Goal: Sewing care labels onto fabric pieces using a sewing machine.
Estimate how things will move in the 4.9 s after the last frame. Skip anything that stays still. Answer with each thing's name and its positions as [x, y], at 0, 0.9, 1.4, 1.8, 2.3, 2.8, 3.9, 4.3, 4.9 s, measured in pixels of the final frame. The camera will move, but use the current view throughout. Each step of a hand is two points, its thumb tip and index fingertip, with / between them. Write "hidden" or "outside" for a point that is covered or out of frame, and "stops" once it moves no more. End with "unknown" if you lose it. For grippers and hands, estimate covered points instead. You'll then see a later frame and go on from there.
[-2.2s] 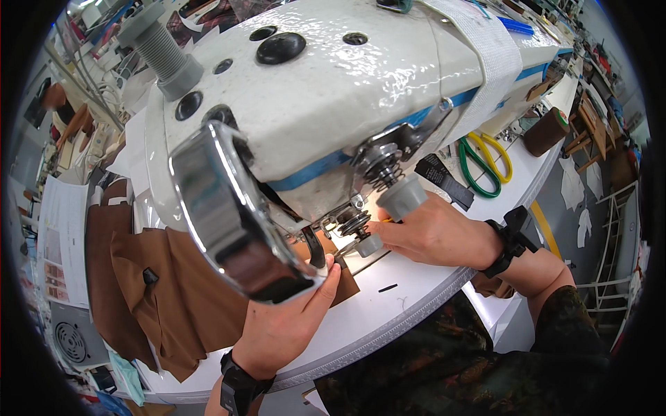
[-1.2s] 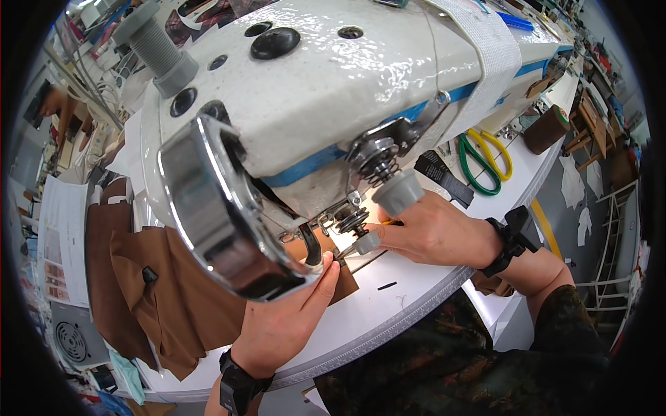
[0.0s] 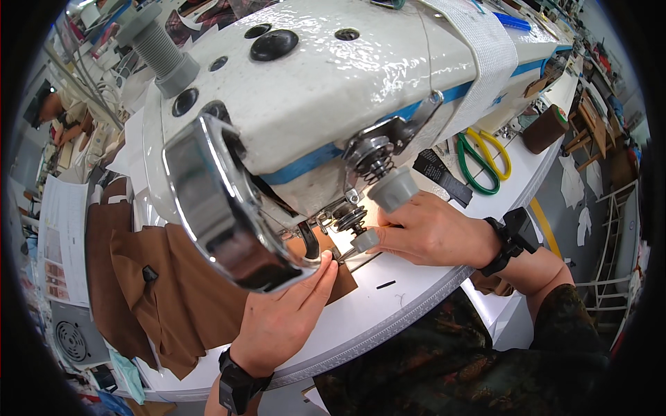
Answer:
yellow and green thread snips: [373, 233] [371, 235] [370, 239] [386, 247] [389, 249] hidden [409, 175] stops
small black care label: hidden hidden hidden [326, 261] [344, 287] [313, 294] [324, 297] [324, 289] [357, 313]
brown fabric piece: [214, 293] [215, 295] [215, 295] [218, 290] [238, 287] [225, 277] [230, 258] [242, 253] [242, 253]
right hand: [378, 251]/[370, 238] [382, 252]/[372, 239] [383, 251]/[376, 241] [392, 254]/[383, 246] [389, 254]/[372, 244] [379, 239]/[370, 219] [350, 256]/[362, 245] [396, 303]/[405, 297] [424, 330]/[427, 321]

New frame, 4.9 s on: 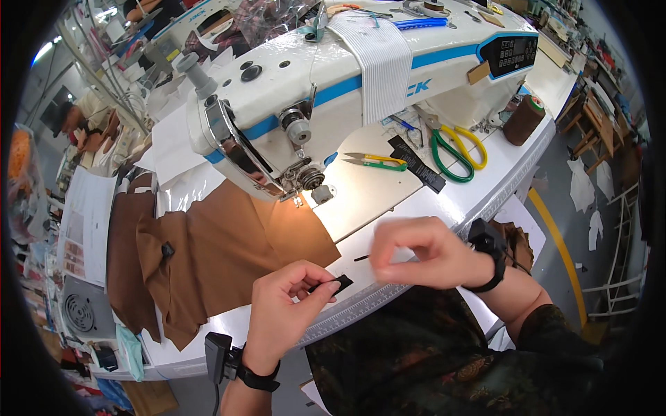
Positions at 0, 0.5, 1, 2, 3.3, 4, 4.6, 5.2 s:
small black care label: [339, 284] [338, 279] [335, 275] [341, 262] [318, 258] [315, 247] [313, 238] [316, 237]
brown fabric piece: [250, 241] [250, 241] [250, 241] [250, 241] [233, 245] [199, 252] [212, 273] [213, 273]
left hand: [333, 284]/[328, 283] [339, 280]/[335, 277] [337, 278]/[333, 273] [325, 267]/[320, 275] [307, 260]/[305, 254] [268, 227]/[264, 220] [301, 242]/[298, 235] [304, 235]/[298, 222]
right hand: [389, 291]/[395, 286] [356, 279]/[351, 269] [351, 273]/[351, 266] [353, 256]/[356, 251] [348, 247]/[347, 240] [363, 246]/[329, 231] [366, 259]/[332, 245] [364, 256]/[332, 243]

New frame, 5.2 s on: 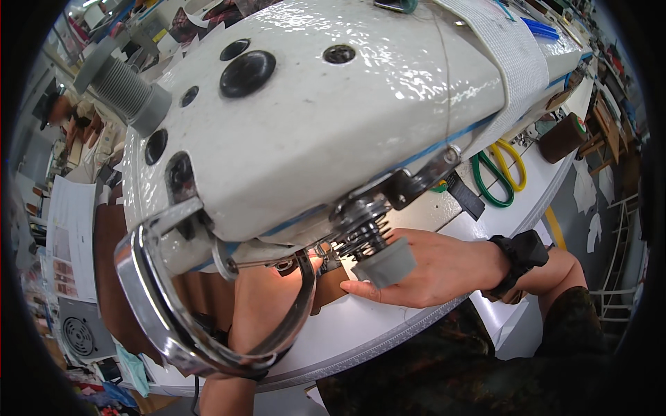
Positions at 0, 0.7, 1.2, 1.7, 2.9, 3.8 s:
brown fabric piece: [211, 295] [186, 290] [185, 290] [187, 292] [210, 287] [199, 293]
left hand: [317, 263]/[308, 246] [318, 262]/[312, 255] [316, 261]/[308, 257] [319, 263]/[312, 257] [319, 259]/[310, 250] [295, 289]/[318, 270]
right hand: [388, 289]/[352, 278] [386, 275]/[357, 264] [387, 279]/[357, 268] [387, 275]/[369, 266] [379, 277]/[362, 262] [381, 270]/[381, 263]

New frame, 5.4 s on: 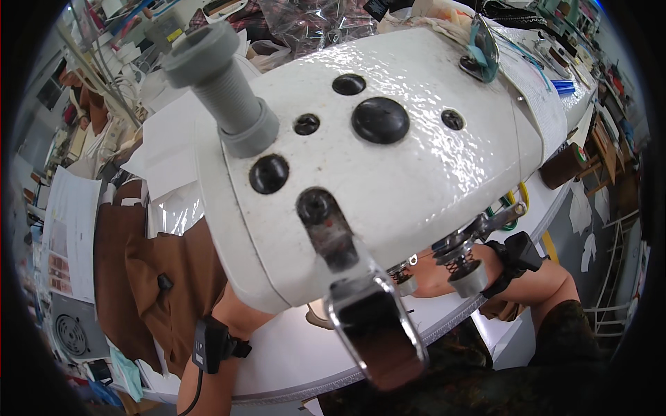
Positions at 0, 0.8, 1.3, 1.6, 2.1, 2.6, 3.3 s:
brown fabric piece: [201, 272] [270, 287] [265, 294] [299, 285] [260, 290] [266, 298] [267, 300]
left hand: [308, 276]/[313, 258] [328, 343]/[324, 311] [342, 315]/[339, 311] [306, 303]/[302, 304] [346, 334]/[344, 302] [382, 350]/[358, 318] [370, 342]/[348, 313]
right hand: [391, 274]/[388, 266] [402, 331]/[375, 322] [391, 338]/[367, 326] [391, 337]/[369, 325] [390, 337]/[364, 323] [384, 337]/[363, 313] [383, 336]/[363, 308]

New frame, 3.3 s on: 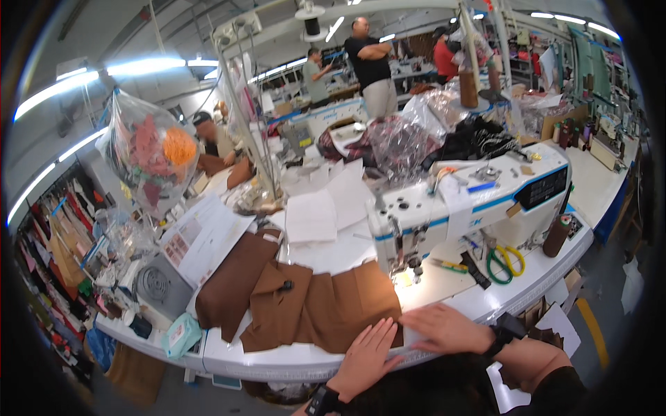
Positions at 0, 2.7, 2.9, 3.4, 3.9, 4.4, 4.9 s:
white paper pattern pieces: [325, 208] [325, 208] [325, 208] [329, 207] [333, 195] [332, 186] [320, 180]
right hand: [413, 346]/[406, 319] [424, 339]/[415, 319] [420, 340]/[412, 320] [422, 344]/[414, 325] [424, 345]/[413, 327] [427, 347]/[415, 331] [432, 346]/[421, 330]

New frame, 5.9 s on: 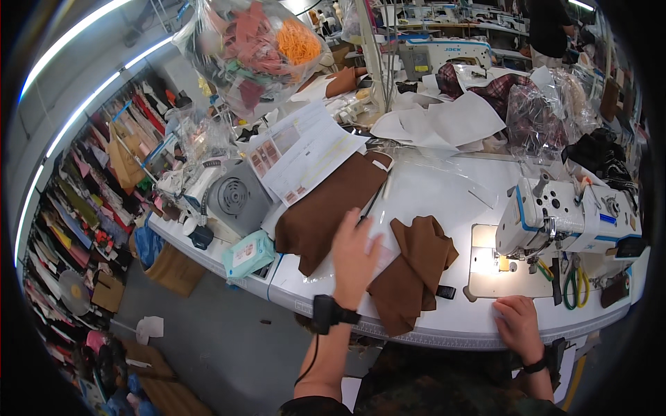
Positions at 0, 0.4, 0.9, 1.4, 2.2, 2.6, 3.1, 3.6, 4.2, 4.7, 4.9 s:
printed instruction sheets: [302, 151] [302, 151] [307, 146] [318, 158] stops
stack of pale fabric with paper pattern: hidden hidden [269, 194] [212, 219] [444, 282] [433, 288] [441, 281] [456, 273] [427, 289] [421, 288] [422, 287]
left hand: [378, 236]/[369, 218] [280, 215]/[277, 207] [257, 194]/[250, 190] [183, 256]/[183, 248] [445, 324]/[427, 286] [405, 301]/[406, 288] [407, 306]/[427, 293] [468, 356]/[449, 304] [357, 289]/[359, 272] [427, 331]/[423, 294] [420, 329]/[417, 292]
right hand: [499, 322]/[498, 307] [499, 322]/[498, 308] [499, 323]/[497, 308] [496, 321]/[495, 306] [453, 307]/[451, 287] [465, 291]/[466, 272] [429, 325]/[436, 293] [449, 315]/[454, 295] [485, 289]/[485, 295] [478, 293]/[480, 294] [476, 294]/[482, 297]

